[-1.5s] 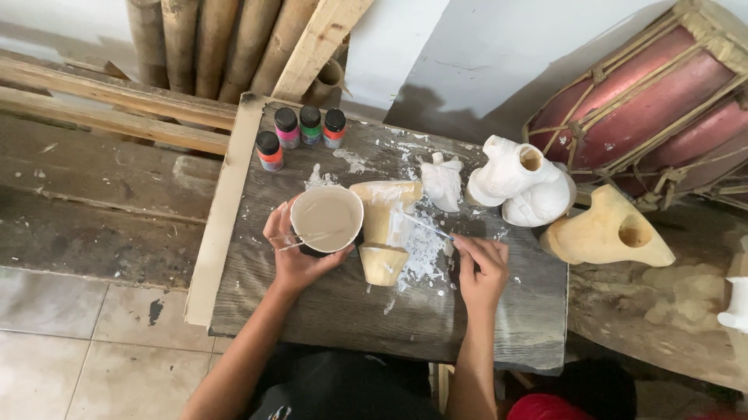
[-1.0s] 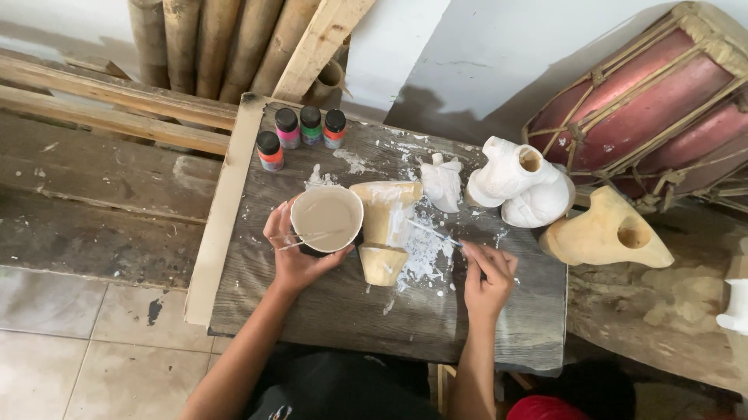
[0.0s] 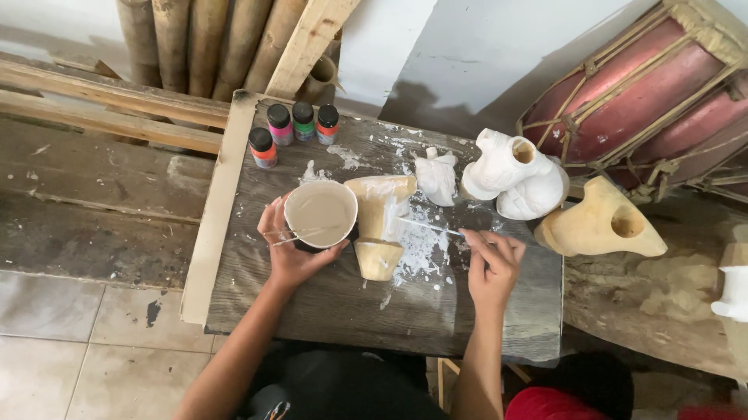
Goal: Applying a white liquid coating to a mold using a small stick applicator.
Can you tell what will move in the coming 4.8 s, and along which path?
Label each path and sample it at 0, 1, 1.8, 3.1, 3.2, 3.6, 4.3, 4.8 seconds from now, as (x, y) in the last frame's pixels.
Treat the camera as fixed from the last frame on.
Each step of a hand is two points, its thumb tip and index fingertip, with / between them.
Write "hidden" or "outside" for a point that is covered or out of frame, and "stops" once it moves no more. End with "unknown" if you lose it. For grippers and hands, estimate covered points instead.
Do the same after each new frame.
white paper cup: (320, 215) (325, 219) (359, 228) (332, 207) (331, 209) (327, 212) stops
thin white stick applicator: (435, 228) (438, 224) (398, 239) (452, 211) (448, 216) (445, 218) (447, 223) (452, 222)
left hand: (345, 243)/(289, 201) (353, 245)/(295, 200) (370, 260)/(332, 249) (350, 234)/(281, 195) (351, 236)/(284, 196) (353, 239)/(297, 194) (347, 241)/(280, 201) (349, 239)/(286, 199)
right hand: (477, 240)/(466, 234) (471, 246)/(466, 233) (400, 236)/(387, 231) (494, 219)/(475, 218) (485, 221)/(466, 222) (480, 231)/(464, 229) (484, 235)/(468, 236) (490, 235)/(473, 233)

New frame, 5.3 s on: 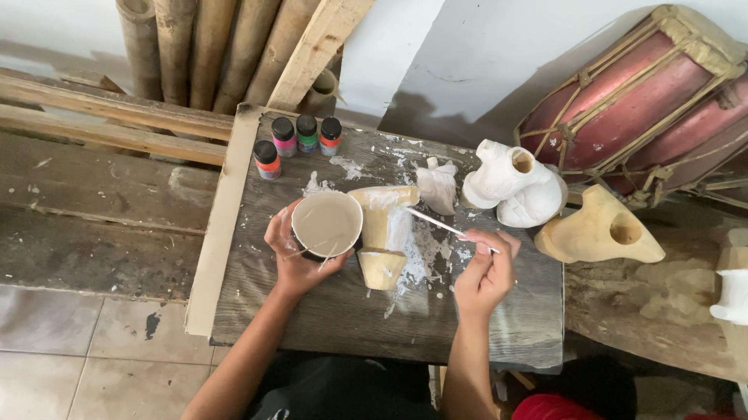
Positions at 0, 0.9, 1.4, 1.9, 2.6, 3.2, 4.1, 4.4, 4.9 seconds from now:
thin white stick applicator: (448, 229) (447, 230) (450, 235) (452, 229) (444, 224) (459, 221) (463, 207) stops
right hand: (485, 240)/(469, 240) (481, 238)/(462, 237) (487, 243)/(470, 244) (490, 242)/(474, 239) (480, 235)/(460, 231) (500, 231)/(481, 230) (504, 219)/(484, 217) (506, 215)/(485, 220) (510, 209)/(487, 215)

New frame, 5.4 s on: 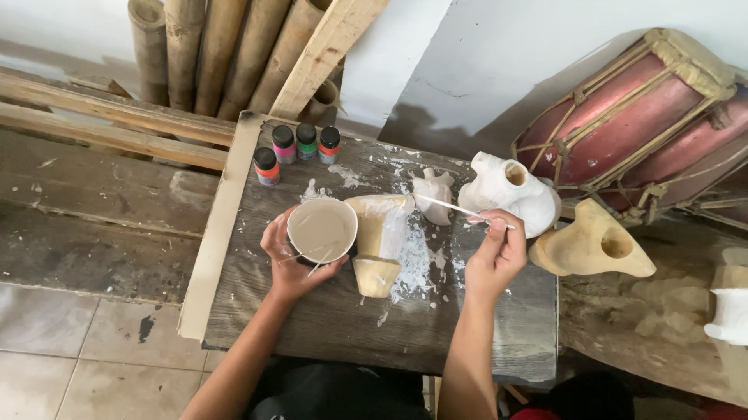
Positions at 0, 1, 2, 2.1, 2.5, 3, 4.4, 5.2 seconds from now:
thin white stick applicator: (460, 210) (451, 226) (440, 202) (436, 213) (437, 206) (429, 218) (433, 210) (426, 209)
right hand: (502, 215)/(482, 216) (496, 223)/(473, 228) (480, 198)/(459, 206) (472, 198)/(453, 211) (473, 204)/(454, 212) (463, 208)/(443, 215) (465, 207)/(448, 216) (458, 210)/(438, 217)

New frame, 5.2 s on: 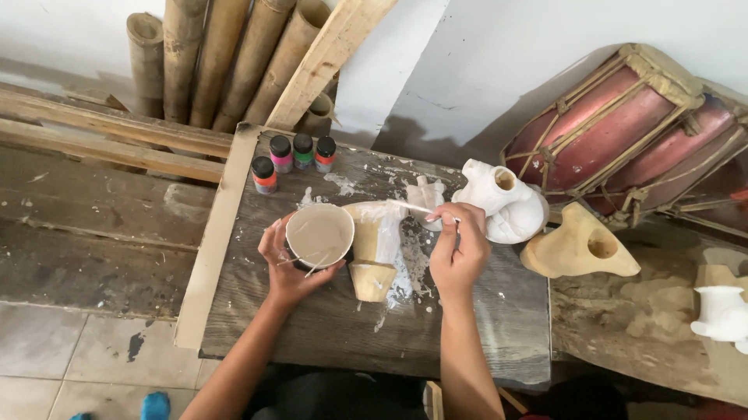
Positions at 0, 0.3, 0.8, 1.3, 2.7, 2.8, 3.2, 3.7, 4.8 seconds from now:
white paper cup: (319, 237) (318, 237) (319, 235) (319, 234) (319, 237) (323, 240) (342, 246) (352, 244) (315, 225)
thin white stick applicator: (421, 209) (425, 216) (424, 253) (421, 242) (401, 258) (411, 258) (398, 264) (399, 263) (422, 243)
left hand: (339, 263)/(280, 224) (343, 264)/(282, 226) (343, 262)/(291, 223) (340, 260)/(287, 223) (340, 263)/(289, 221) (344, 265)/(278, 230) (350, 266)/(314, 259) (352, 272)/(335, 272) (338, 253)/(266, 208)
right hand: (451, 209)/(433, 217) (453, 217)/(434, 219) (449, 248)/(432, 258) (448, 235)/(430, 243) (431, 246)/(417, 261) (447, 251)/(428, 259) (420, 267)/(403, 262) (401, 260)/(390, 253) (462, 242)/(445, 243)

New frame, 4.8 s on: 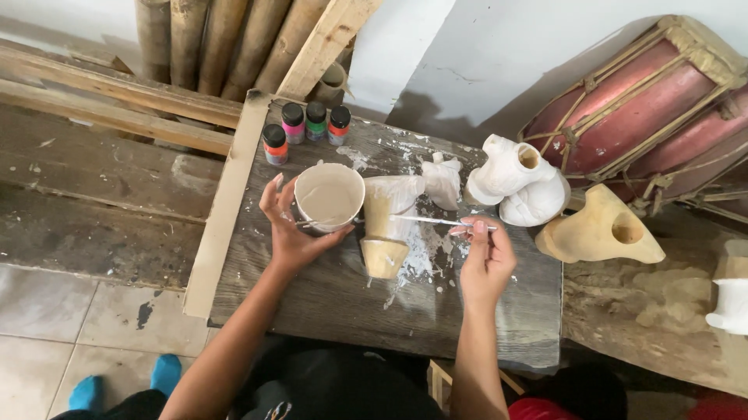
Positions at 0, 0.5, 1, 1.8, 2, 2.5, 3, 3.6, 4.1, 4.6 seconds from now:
thin white stick applicator: (439, 222) (440, 202) (432, 238) (436, 238) (433, 237) (433, 220) (428, 236) (431, 228) (445, 216) (432, 250)
left hand: (351, 229)/(279, 179) (348, 228)/(276, 182) (348, 232)/(293, 184) (363, 245)/(294, 210) (366, 249)/(298, 213) stops
right hand: (482, 221)/(463, 222) (476, 207)/(459, 206) (472, 238)/(455, 239) (481, 235)/(463, 239) (473, 233)/(456, 238) (469, 217)/(452, 222) (465, 236)/(448, 240) (468, 235)/(449, 237) (486, 223)/(468, 225) (476, 255)/(456, 258)

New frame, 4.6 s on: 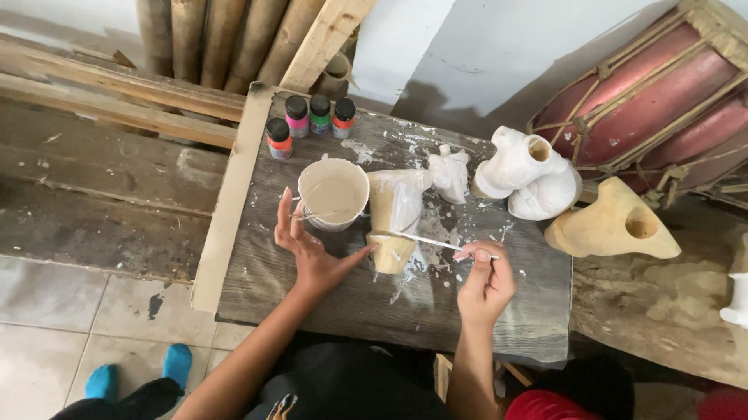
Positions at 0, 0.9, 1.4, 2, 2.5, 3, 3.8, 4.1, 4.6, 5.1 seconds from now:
thin white stick applicator: (441, 244) (451, 245) (447, 240) (456, 217) (454, 238) (464, 208) (469, 235) (474, 238) (483, 239) (483, 216)
partly coated tan torso mold: (395, 218) (395, 218) (395, 218) (395, 218) (395, 218) (395, 218) (395, 218) (394, 219) (404, 224) (416, 226)
left hand: (375, 245)/(305, 205) (373, 244)/(304, 204) (374, 244)/(303, 203) (374, 243)/(302, 201) (373, 244)/(300, 203) (370, 248)/(300, 212) (382, 276)/(370, 233) (380, 274)/(376, 233) (382, 262)/(396, 238) (400, 277)/(420, 250)
right hand: (486, 249)/(465, 251) (503, 250)/(482, 253) (495, 243)/(474, 246) (501, 220)/(480, 222) (498, 240)/(481, 241) (506, 214)/(487, 214) (515, 250)/(501, 246) (521, 252)/(507, 248) (532, 252)/(514, 252) (526, 226)/(508, 225)

